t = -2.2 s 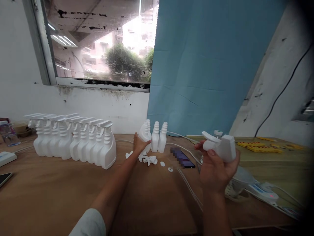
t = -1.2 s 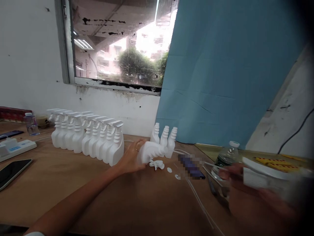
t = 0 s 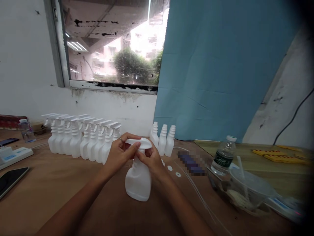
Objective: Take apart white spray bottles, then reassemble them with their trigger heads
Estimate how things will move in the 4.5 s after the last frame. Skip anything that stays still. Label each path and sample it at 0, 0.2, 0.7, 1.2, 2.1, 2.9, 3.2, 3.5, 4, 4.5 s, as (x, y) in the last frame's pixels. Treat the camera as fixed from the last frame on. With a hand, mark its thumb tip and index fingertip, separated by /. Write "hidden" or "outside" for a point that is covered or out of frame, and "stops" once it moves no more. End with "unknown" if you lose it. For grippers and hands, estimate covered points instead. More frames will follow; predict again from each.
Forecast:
white spray bottle body: (138, 180) (140, 180) (141, 180) (139, 180) (136, 181) (123, 157) stops
white trigger spray head: (140, 143) (140, 141) (142, 142) (141, 142) (138, 143) (123, 130) stops
left hand: (140, 143)/(139, 140) (140, 141)/(138, 139) (141, 143)/(139, 140) (140, 143)/(139, 139) (129, 182)/(130, 170) (119, 175)/(119, 158) (120, 176)/(121, 163) (86, 155)/(87, 152) (81, 149)/(66, 145) (78, 146)/(66, 145)
right hand: (137, 151)/(139, 141) (141, 151)/(138, 147) (139, 152)/(140, 144) (138, 152)/(137, 146) (134, 154)/(129, 148) (126, 165)/(128, 146) (120, 169)/(128, 145) (117, 172)/(129, 148) stops

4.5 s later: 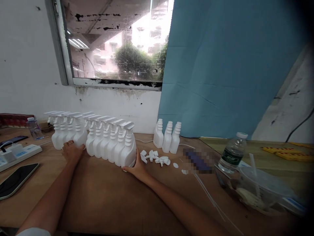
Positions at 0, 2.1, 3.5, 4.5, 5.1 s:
white spray bottle body: (128, 153) hidden (123, 145) stops
white trigger spray head: (128, 126) hidden (122, 121) stops
white trigger spray head: hidden (143, 157) (143, 157) (145, 196) (145, 200)
small white ring gasket: (184, 172) (184, 172) (184, 172) (155, 189) (148, 192)
left hand: (85, 143)/(73, 142) (92, 145)/(81, 138) (126, 161)/(130, 155) (139, 200)/(135, 200) (140, 207)/(143, 195)

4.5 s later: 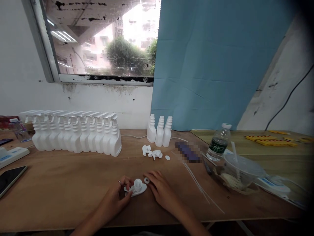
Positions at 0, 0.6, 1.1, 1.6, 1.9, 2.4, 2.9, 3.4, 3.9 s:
small white ring gasket: (147, 180) (139, 184) (139, 186) (138, 184) (139, 184) hidden hidden hidden hidden
thin translucent dip tube: (194, 180) (194, 180) (194, 180) (194, 180) (194, 180) (194, 180) (194, 180) (186, 169) (179, 145)
left hand: (132, 193)/(128, 193) (133, 198)/(136, 187) (133, 200)/(142, 189) (134, 199)/(141, 190) (134, 199)/(142, 190) (134, 199)/(145, 190) (132, 196)/(139, 190) (132, 198)/(139, 184) (136, 197)/(139, 185)
right hand: (152, 182)/(144, 179) (145, 186)/(139, 186) (144, 195)/(139, 191) (144, 194)/(138, 191) (143, 195)/(137, 192) (143, 192)/(137, 196) (152, 182)/(146, 177) (191, 174)/(191, 179) (182, 154)/(181, 153)

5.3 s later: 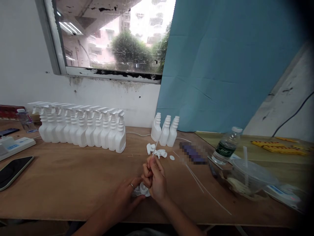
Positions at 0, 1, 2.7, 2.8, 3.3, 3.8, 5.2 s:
white spray bottle body: (156, 128) (156, 128) (151, 140) (155, 147) (152, 171) (154, 173) (157, 182)
white trigger spray head: (143, 190) (146, 193) hidden (271, 170) (153, 132) (155, 134) (149, 135)
thin translucent dip tube: (155, 149) (151, 160) hidden (194, 155) hidden hidden hidden
left hand: (142, 196)/(145, 186) (142, 195)/(144, 185) (149, 147)/(156, 135) (149, 153)/(159, 141) (153, 159)/(150, 141) (152, 133)/(150, 130) (129, 150)/(130, 140)
right hand: (153, 157)/(151, 169) (149, 169)/(147, 169) unknown

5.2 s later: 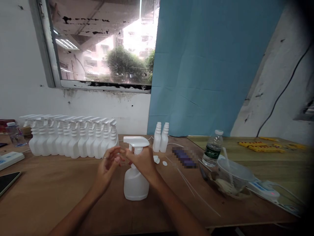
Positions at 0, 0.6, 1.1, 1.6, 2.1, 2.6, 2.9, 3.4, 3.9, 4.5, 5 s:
white spray bottle body: (136, 182) (132, 168) (124, 148) (121, 147) stops
white trigger spray head: (137, 142) (132, 135) (122, 124) stops
white trigger spray head: (156, 159) (156, 159) (156, 159) (156, 159) (158, 165) (136, 196) (135, 196) (138, 192) (137, 191) stops
small white ring gasket: (165, 163) (165, 163) (165, 163) (165, 163) (164, 158) (139, 188) hidden hidden hidden hidden hidden
left hand: (119, 157)/(120, 148) (129, 170)/(126, 164) (124, 149)/(121, 145) (138, 154)/(135, 149) (157, 169)/(159, 164) (139, 192)/(142, 188) (134, 190)/(138, 188) (136, 202)/(140, 193) (136, 201)/(142, 196) (132, 200)/(135, 191) (131, 201)/(138, 190)
right hand: (126, 150)/(130, 152) (123, 144)/(127, 142) (159, 152)/(158, 154) (166, 164)/(163, 165) (166, 159)/(165, 160) (143, 190)/(139, 193) (144, 196)/(139, 195) (143, 197)/(140, 193) (141, 195)/(138, 197) (150, 184)/(147, 179) (200, 193)/(200, 198)

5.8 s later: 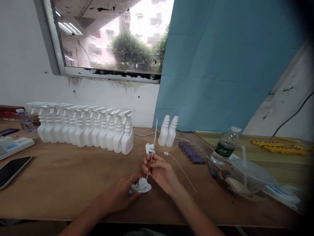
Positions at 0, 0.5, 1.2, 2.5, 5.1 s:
white spray bottle body: (164, 132) (164, 132) (164, 132) (164, 132) (149, 166)
white trigger spray head: (142, 187) (142, 187) (141, 186) (141, 188) (171, 136)
left hand: (137, 194)/(143, 181) (137, 195)/(143, 178) (136, 194)/(143, 177) (138, 193)/(140, 185) (139, 181)/(145, 168)
right hand: (151, 161)/(151, 159) (149, 150)/(151, 165) (148, 151)/(151, 165) (146, 156)/(147, 171) (168, 142)/(160, 135)

